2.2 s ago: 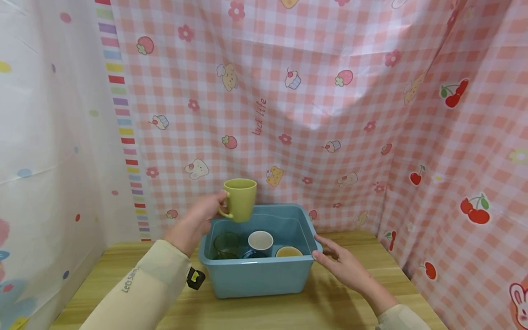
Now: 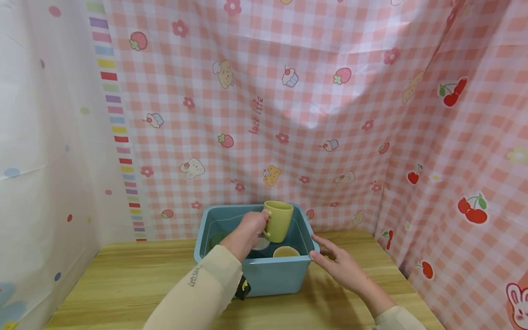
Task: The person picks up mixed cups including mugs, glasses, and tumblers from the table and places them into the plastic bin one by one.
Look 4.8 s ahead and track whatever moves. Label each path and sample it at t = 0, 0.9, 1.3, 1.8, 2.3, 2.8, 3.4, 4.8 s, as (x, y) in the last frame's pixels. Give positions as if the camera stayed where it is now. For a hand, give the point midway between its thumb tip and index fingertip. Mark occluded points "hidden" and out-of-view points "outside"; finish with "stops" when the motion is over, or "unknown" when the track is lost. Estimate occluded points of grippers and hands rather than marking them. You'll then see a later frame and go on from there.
yellow-green mug: (278, 221) (285, 223) (286, 227) (285, 228) (285, 230) (284, 231) (284, 233) (283, 236)
left hand: (267, 215) (274, 219) (274, 223) (275, 226) (275, 231) (272, 235) (271, 241) (266, 245)

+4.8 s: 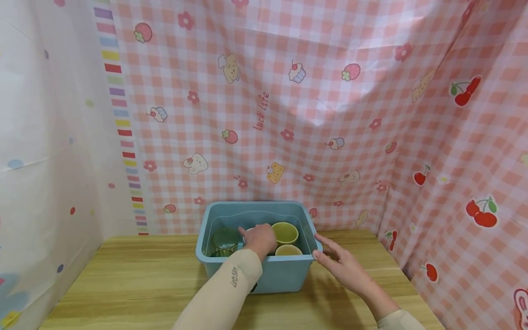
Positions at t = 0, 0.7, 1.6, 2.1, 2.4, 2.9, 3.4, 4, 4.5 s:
left hand: (268, 243) (268, 240) (269, 216) (250, 218) (241, 218) (221, 217) (197, 219) (179, 227) (170, 239)

